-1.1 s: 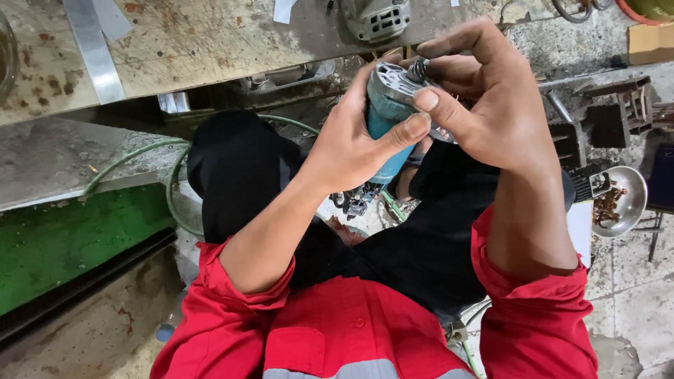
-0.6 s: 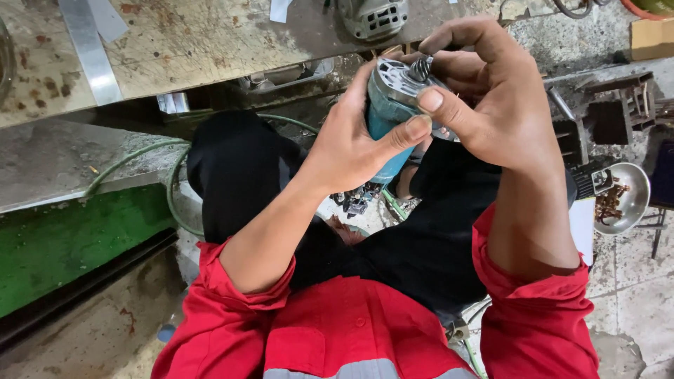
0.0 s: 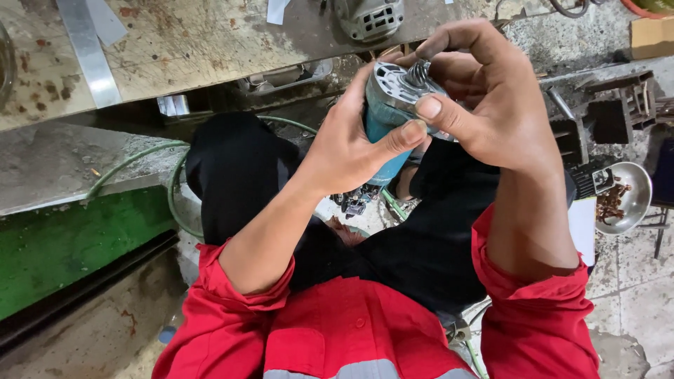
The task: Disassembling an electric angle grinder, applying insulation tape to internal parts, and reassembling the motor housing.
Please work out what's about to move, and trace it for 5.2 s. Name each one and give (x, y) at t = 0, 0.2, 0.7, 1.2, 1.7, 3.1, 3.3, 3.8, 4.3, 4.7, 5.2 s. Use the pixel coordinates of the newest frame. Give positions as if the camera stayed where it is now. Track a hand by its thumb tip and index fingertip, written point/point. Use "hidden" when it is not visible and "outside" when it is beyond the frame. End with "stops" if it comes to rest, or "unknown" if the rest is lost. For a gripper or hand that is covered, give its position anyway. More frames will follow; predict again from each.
left hand: (421, 130)/(411, 63) (419, 129)/(408, 62) (418, 130)/(412, 67) (421, 135)/(410, 62) (418, 134)/(411, 64) (412, 132)/(400, 58) (414, 133)/(399, 62) (419, 144)/(402, 59) (417, 146)/(399, 59) (415, 142)/(400, 62) (417, 137)/(395, 62)
right hand: (423, 112)/(428, 55) (423, 111)/(427, 58) (421, 108)/(427, 53) (428, 113)/(432, 57) (428, 113)/(430, 56) (419, 112)/(418, 43) (412, 118)/(395, 62) (420, 130)/(412, 50) (417, 132)/(418, 37) (413, 125)/(417, 33) (411, 122)/(402, 46)

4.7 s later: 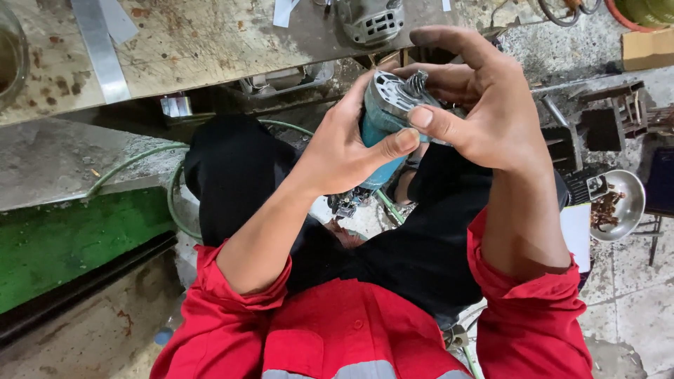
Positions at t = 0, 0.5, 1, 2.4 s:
blue grinder motor housing: (382, 154) (383, 155) (398, 150) hidden
rotor with metal bearing plate and gear: (406, 100) (405, 102) (435, 96) outside
left hand: (415, 138)/(401, 64) (417, 133)/(396, 65) (424, 171)/(408, 78) unknown
right hand: (413, 122)/(417, 36) (411, 119)/(403, 48) (451, 120)/(453, 25) outside

